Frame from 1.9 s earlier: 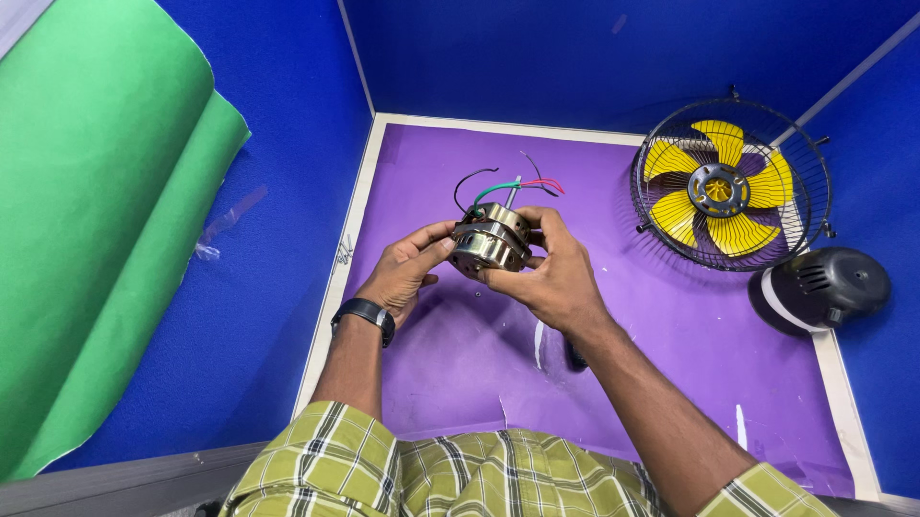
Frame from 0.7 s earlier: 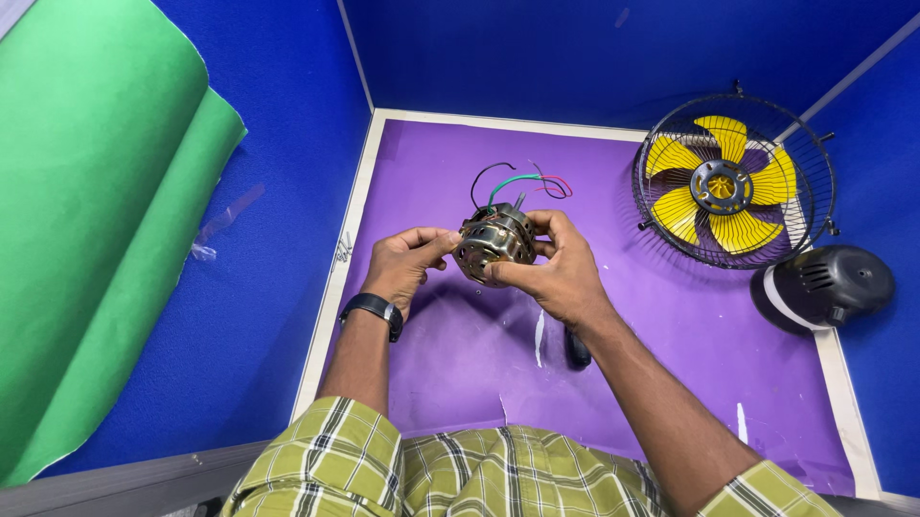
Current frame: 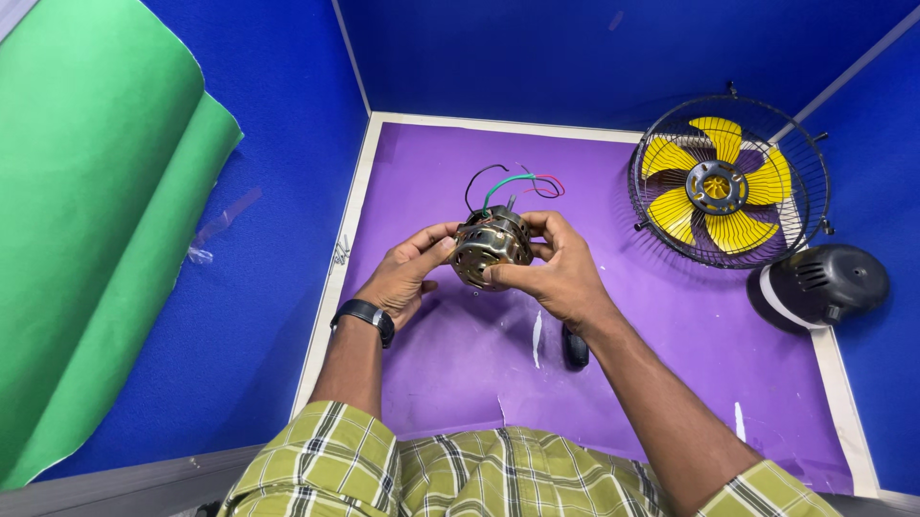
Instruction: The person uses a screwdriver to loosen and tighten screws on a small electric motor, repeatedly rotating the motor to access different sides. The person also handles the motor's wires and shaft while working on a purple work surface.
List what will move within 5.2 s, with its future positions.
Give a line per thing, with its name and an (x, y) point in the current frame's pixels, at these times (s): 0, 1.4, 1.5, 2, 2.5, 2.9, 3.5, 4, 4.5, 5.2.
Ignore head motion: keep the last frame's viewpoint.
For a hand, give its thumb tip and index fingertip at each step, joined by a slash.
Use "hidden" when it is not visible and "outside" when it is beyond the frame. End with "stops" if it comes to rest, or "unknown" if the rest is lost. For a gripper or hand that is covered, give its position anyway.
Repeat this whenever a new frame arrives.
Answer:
small metal electric motor with wires: (492, 247) (509, 264) (507, 265) (506, 262) (512, 259) (514, 248) (491, 218) (504, 231) (524, 238) (541, 237)
left hand: (452, 242)/(463, 229) (478, 238)/(483, 247) (472, 242)/(478, 249) (467, 236)/(478, 244) (472, 247)/(484, 236) (470, 239)/(483, 233) (458, 210)/(475, 200) (455, 216)/(466, 212) (482, 217)/(488, 217) (477, 265)/(471, 249)
right hand: (488, 274)/(514, 222) (520, 256)/(505, 259) (517, 258)/(503, 262) (521, 254)/(507, 257) (527, 251)/(512, 251) (525, 240)/(522, 240) (485, 253)/(505, 185) (502, 235)/(527, 204) (539, 234)/(534, 229) (556, 235)/(552, 226)

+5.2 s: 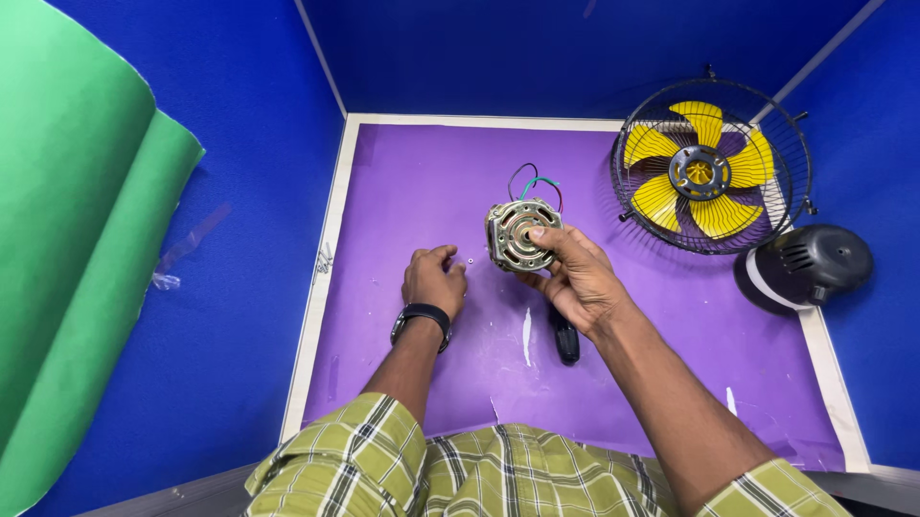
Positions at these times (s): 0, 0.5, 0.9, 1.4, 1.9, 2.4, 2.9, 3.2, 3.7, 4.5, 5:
small metal electric motor with wires: (522, 236) (526, 238) (522, 246) (518, 259) (509, 268) (496, 267) (480, 257) (470, 255) (482, 267) (486, 278) (484, 288)
left hand: (462, 266)/(455, 251) (466, 267)/(468, 270) (474, 267)/(471, 274) (463, 254)/(462, 256) (460, 266)/(463, 273) (461, 254)/(465, 261) (497, 259)/(491, 259) (492, 262)/(487, 258) (495, 283)/(488, 272) (493, 300)/(489, 283) (458, 255)/(458, 259)
right hand: (537, 234)/(533, 224) (535, 248)/(546, 217) (531, 257)/(542, 222) (514, 288)/(547, 234) (500, 305)/(538, 254) (496, 301)/(526, 256) (504, 297)/(485, 260) (522, 249)/(514, 244) (515, 256)/(513, 269) (500, 234)/(493, 255) (482, 263)/(496, 262)

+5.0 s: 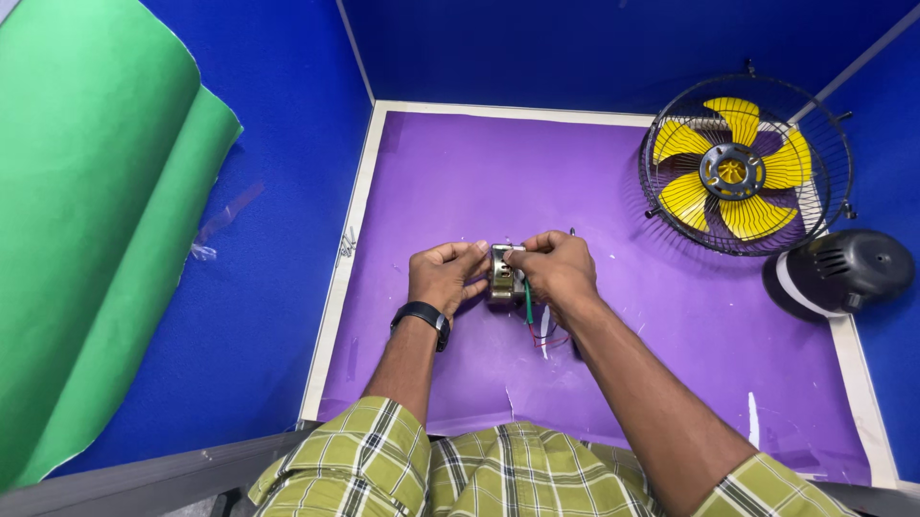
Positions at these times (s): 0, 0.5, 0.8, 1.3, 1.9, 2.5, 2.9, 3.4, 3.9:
left hand: (483, 243)/(483, 248) (482, 237)/(486, 235) (491, 248)/(493, 239) (502, 249)/(500, 254) (513, 248)/(503, 247) (515, 245)/(497, 242) (517, 254)/(501, 244) (502, 245)/(493, 245) (505, 253)/(501, 249)

